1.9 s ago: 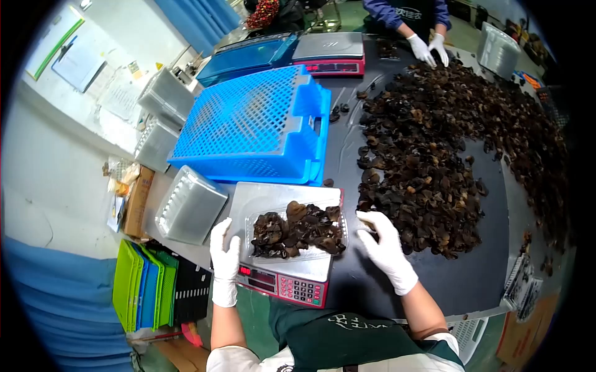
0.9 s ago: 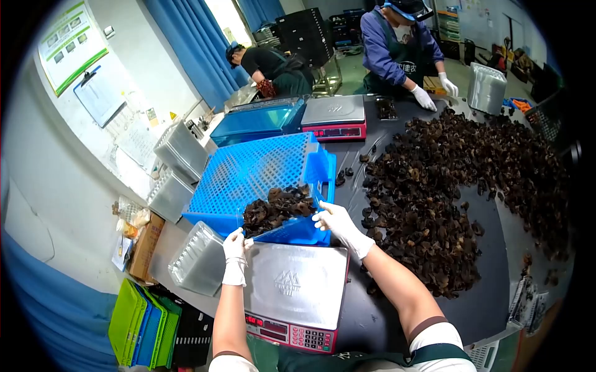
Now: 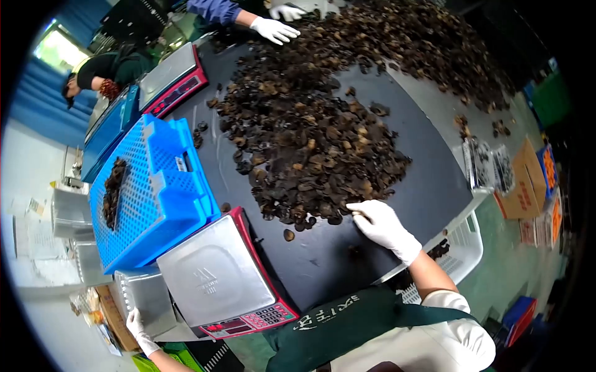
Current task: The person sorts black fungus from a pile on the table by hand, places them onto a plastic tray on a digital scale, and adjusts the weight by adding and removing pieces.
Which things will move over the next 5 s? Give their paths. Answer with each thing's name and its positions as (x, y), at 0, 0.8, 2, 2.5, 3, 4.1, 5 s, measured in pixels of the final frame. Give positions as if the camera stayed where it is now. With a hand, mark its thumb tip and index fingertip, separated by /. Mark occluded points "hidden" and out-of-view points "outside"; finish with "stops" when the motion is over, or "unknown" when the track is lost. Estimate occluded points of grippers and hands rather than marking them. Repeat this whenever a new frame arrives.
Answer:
handful of black fungus: hidden hidden (345, 230) (353, 243) (353, 239) (362, 249) (362, 249)
left hand: (134, 307)/(137, 308) (223, 313)/(218, 306) (311, 253)/(293, 237) (304, 242)/(293, 228) (322, 267)/(320, 260) (335, 259)/(334, 257) (315, 239)/(318, 235)
right hand: (356, 217)/(350, 206) (361, 200)/(356, 186) (369, 245)/(373, 215) (369, 226)/(369, 209) (368, 237)/(365, 225) (422, 254)/(415, 248) (371, 226)/(367, 224)

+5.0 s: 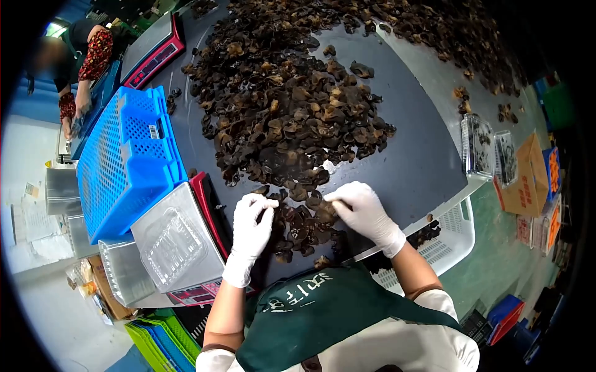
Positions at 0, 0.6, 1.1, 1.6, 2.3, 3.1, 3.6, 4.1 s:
left hand: (271, 210)/(274, 206) (256, 211)/(255, 200) (279, 215)/(278, 206) (273, 196)/(273, 193) (298, 199)/(293, 191) (307, 226)/(304, 221) (259, 212)/(247, 199) (305, 254)/(295, 227)
right hand: (334, 202)/(330, 199) (322, 216)/(323, 202) (362, 222)/(359, 213) (326, 188)/(325, 183) (321, 182)/(316, 168) (349, 246)/(339, 238) (336, 213)/(333, 190) (320, 259)/(301, 234)

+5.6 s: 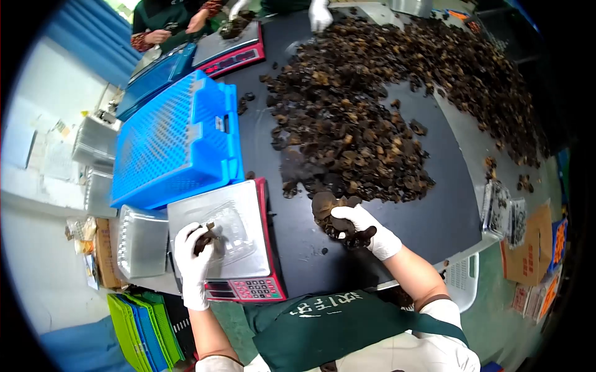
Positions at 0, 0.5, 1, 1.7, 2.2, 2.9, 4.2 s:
handful of black fungus: (339, 221) (215, 243) (223, 243) (223, 243) (223, 243) (223, 243) hidden
left hand: (207, 245)/(204, 232) (214, 252)/(200, 239) (225, 268)/(191, 235) (336, 251)/(332, 226) (350, 223)/(349, 215) (330, 257)/(330, 249) (162, 237)/(168, 229)
right hand: (332, 209)/(323, 207) (216, 245)/(206, 235) (284, 243)/(265, 220) (368, 261)/(365, 257) (381, 265)/(379, 260) (357, 209)/(356, 202) (278, 230)/(270, 225)

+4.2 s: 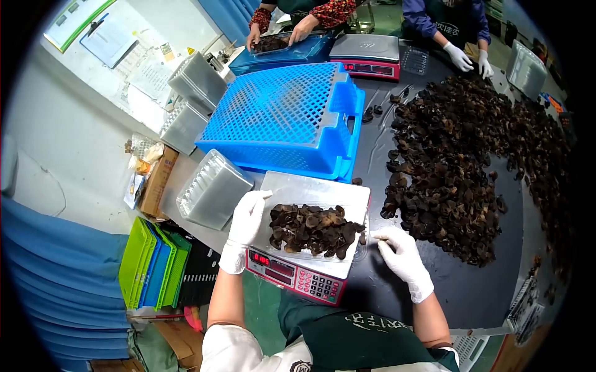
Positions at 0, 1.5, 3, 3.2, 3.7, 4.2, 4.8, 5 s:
clear plastic tray: (312, 230) (309, 230) (301, 130) (278, 94) stops
left hand: (260, 200)/(268, 195) (266, 244)/(263, 234) (263, 150)/(261, 144) (253, 139)/(248, 134) (204, 188)/(203, 188) (183, 176)/(181, 174) (291, 252)/(289, 238) (395, 249)/(398, 233)
right hand: (380, 243)/(375, 236) (320, 238)/(322, 230) (340, 132)/(340, 123) (332, 121)/(341, 112) (441, 215)/(438, 206) (462, 262)/(463, 254) (425, 332)/(424, 331) (450, 293)/(450, 297)

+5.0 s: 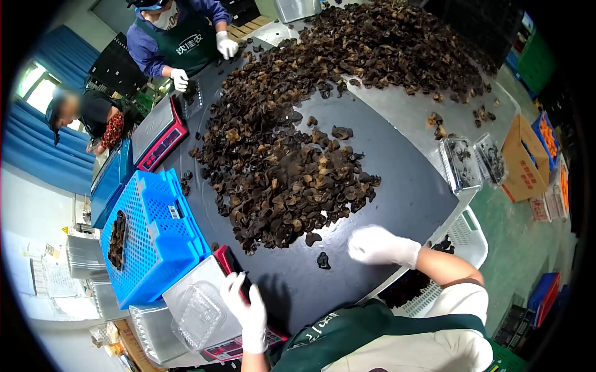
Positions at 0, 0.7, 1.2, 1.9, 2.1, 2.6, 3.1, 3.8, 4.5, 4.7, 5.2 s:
handful of black fungus: hidden (305, 249) (308, 267) (313, 270) stops
left hand: (254, 286)/(241, 276) (291, 252)/(279, 240) (309, 288)/(295, 271) (294, 288)/(286, 277) (296, 290)/(292, 282) (308, 299)/(302, 291) (346, 307)/(346, 303) (291, 269)/(295, 263) (292, 274)/(294, 267) (285, 269)/(286, 261) (287, 275)/(286, 266)
right hand: (355, 257)/(362, 256) (320, 244)/(316, 224) (325, 284)/(313, 262) (343, 289)/(335, 285) (335, 304)/(327, 299) (334, 281)/(333, 279) (360, 245)/(357, 242) (320, 291)/(314, 287) (326, 269)/(321, 270) (341, 245)/(336, 245) (337, 271)/(335, 268)

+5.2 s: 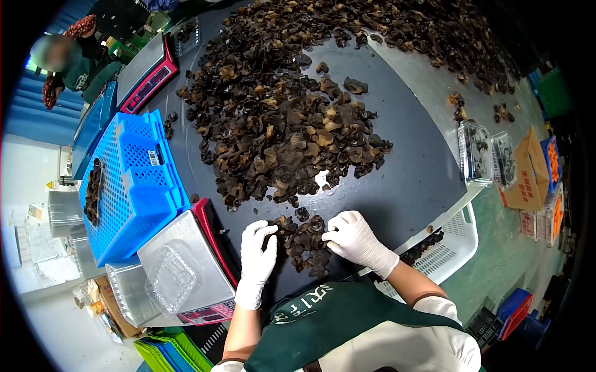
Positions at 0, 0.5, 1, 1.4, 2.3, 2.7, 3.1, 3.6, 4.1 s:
clear plastic tray: (173, 277) (173, 277) (173, 277) (173, 277) (173, 277) (173, 277) (173, 277) (184, 269) (184, 267)
handful of black fungus: (304, 244) (304, 244) (300, 241) (307, 256) (305, 223) (278, 227) (169, 265) (185, 270) (185, 270)
left hand: (273, 240)/(273, 230) (264, 240)/(264, 229) (299, 251)/(280, 221) (316, 272)/(294, 237) (212, 278)/(203, 269) (181, 279)/(175, 271) (167, 274)/(162, 269) (153, 283)/(154, 272) (282, 279)/(276, 262)
right hand: (330, 243)/(328, 239) (368, 262)/(359, 247) (304, 269)/(296, 220) (313, 277)/(295, 238) (291, 218)/(284, 215) (258, 221)/(251, 222) (161, 273)/(165, 263) (196, 291)/(165, 265) (319, 269)/(311, 254)

